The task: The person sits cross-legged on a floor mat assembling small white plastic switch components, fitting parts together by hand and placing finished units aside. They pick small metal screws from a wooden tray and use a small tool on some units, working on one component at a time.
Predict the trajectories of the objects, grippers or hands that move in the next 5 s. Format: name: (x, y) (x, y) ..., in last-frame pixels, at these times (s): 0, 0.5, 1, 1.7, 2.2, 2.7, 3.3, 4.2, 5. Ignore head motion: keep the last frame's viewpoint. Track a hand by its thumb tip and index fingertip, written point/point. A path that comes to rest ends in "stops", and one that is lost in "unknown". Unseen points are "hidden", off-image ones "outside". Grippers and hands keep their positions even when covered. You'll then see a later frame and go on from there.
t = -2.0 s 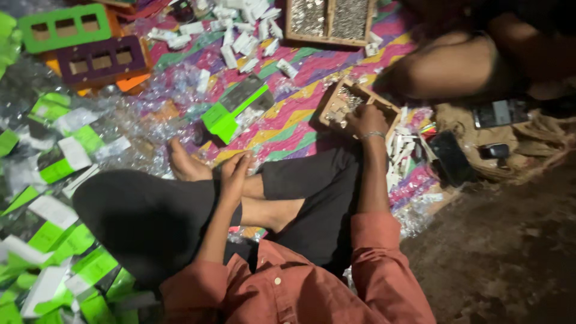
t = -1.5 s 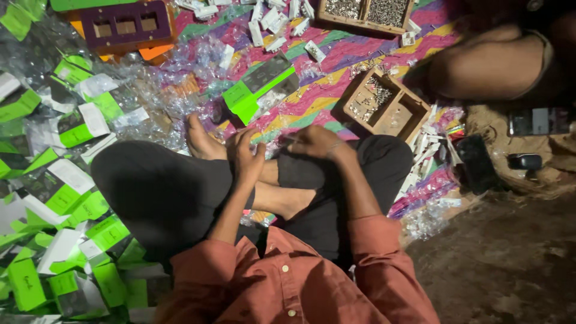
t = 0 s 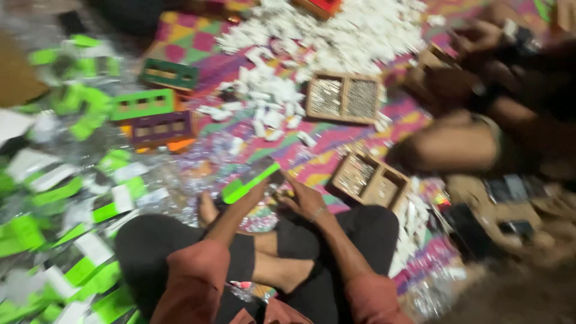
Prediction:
small white plastic switch component: hidden hidden hidden hidden (277, 198) (280, 217) (282, 209) (281, 209) (288, 209)
left hand: (269, 173)/(268, 165) (292, 191)/(296, 188) (300, 209)/(304, 196) (305, 193)/(308, 190) (281, 207)/(281, 198) (282, 210)/(282, 203) (278, 210)/(278, 207) (280, 210)/(281, 211) (292, 216)/(288, 207)
right hand: (282, 199)/(286, 169) (300, 182)/(306, 159) (315, 176)/(324, 158) (318, 175)/(325, 159) (300, 192)/(300, 192) (299, 200)/(300, 197) (289, 206)/(291, 211) (287, 208)/(292, 211) (292, 205)/(292, 206)

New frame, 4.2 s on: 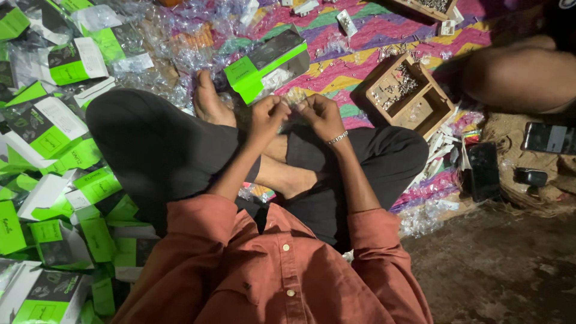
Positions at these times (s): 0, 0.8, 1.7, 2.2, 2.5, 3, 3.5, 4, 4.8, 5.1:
small white plastic switch component: (290, 105) (298, 107) (296, 112) (288, 107) (292, 108) (285, 112) (286, 106) (289, 104) (281, 107) (278, 110)
left hand: (289, 107)/(289, 108) (302, 117)/(299, 106) (295, 114)/(295, 112) (287, 101)/(289, 99) (290, 105)/(291, 105) (282, 109)/(284, 107) (282, 106)/(280, 98) (291, 126)/(294, 125) (274, 109)/(279, 103) (273, 109)/(278, 102)
right hand: (298, 106)/(302, 110) (304, 104)/(304, 104) (302, 100)/(304, 112) (295, 114)/(299, 111) (292, 115)/(297, 114) (286, 114)/(292, 116) (289, 107)/(291, 105) (301, 91)/(304, 96) (279, 113)/(284, 105) (340, 91)/(339, 90)

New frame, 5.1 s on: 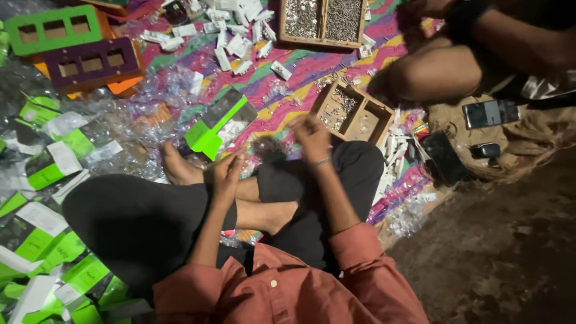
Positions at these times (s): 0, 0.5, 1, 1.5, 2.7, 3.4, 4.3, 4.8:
small white plastic switch component: (246, 157) (243, 163) (240, 169) (238, 171) (238, 171) (246, 164) (243, 171) (245, 172)
left hand: (241, 158)/(245, 150) (248, 160)/(249, 156) (250, 160)/(250, 155) (249, 161)/(249, 156) (250, 161)/(249, 156) (255, 158)/(254, 154) (254, 162)/(252, 158) (255, 165)/(253, 159)
right hand: (295, 126)/(294, 125) (359, 104)/(364, 108) (356, 106)/(356, 108) (354, 108)/(354, 110) (355, 107)/(355, 105) (357, 104)/(356, 100) (357, 103)/(357, 103) (351, 114)/(349, 115)

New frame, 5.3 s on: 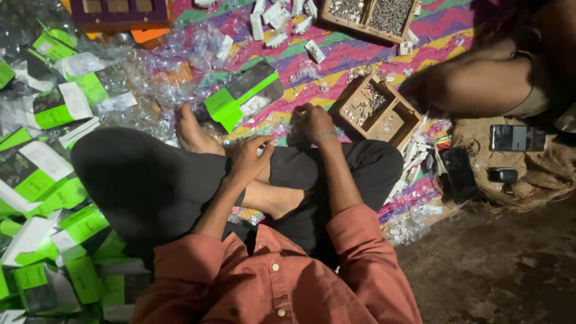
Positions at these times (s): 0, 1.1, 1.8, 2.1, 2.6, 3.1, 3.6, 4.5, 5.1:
small white plastic switch component: (261, 150) (271, 130) (268, 128) (267, 134) (264, 133) (263, 132) (263, 130) (262, 129) (270, 128)
left hand: (272, 144)/(271, 139) (276, 133)/(277, 131) (266, 128)/(266, 126) (264, 127)/(265, 126) (262, 133)/(263, 131) (265, 143)/(270, 138) (266, 132)/(259, 117) (266, 132)/(267, 128) (264, 132)/(266, 127)
right hand: (299, 114)/(302, 107) (280, 128)/(279, 119) (278, 137)/(275, 128) (277, 141)/(272, 131) (276, 142)/(271, 136) (276, 132)/(276, 127) (263, 130)/(265, 131) (291, 124)/(293, 124) (272, 136)/(273, 127)

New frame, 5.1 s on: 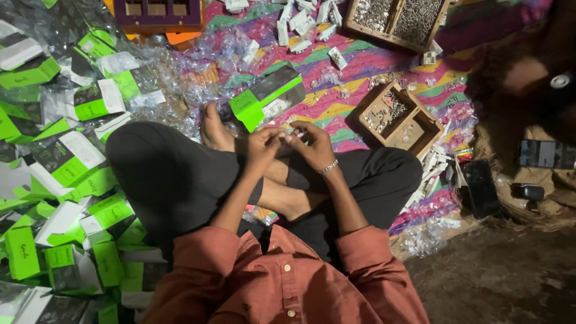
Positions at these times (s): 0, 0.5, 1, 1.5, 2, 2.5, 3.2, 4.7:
small white plastic switch component: (289, 131) (274, 139) (278, 136) (275, 136) (279, 136) (277, 136) (284, 128) hidden
small orange-handled screwdriver: hidden hidden hidden hidden (297, 146) (296, 145) (303, 139) (357, 135)
left hand: (282, 135)/(285, 131) (271, 128)/(275, 129) (277, 133)/(278, 130) (275, 134)/(277, 131) (277, 134)/(279, 135) (279, 134)/(281, 136) (283, 132)/(284, 133) (284, 135)/(276, 145)
right hand: (290, 139)/(292, 131) (277, 142)/(278, 139) (284, 132)/(283, 131) (280, 133)/(279, 136) (285, 134)/(281, 138) (283, 134)/(279, 136) (288, 132)/(285, 133) (377, 105)/(370, 106)

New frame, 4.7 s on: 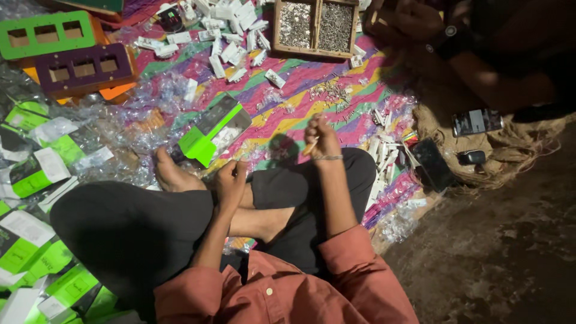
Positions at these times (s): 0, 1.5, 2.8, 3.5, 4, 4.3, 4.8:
small orange-handled screwdriver: (312, 144) (342, 139) (341, 138) (341, 138) (354, 125) (363, 113) (359, 115)
right hand: (322, 113)/(316, 115) (363, 108)/(354, 111) (364, 107)/(353, 112) (355, 109)/(350, 108) (369, 98)/(365, 92) (380, 88)/(376, 81) (378, 94)/(370, 84)

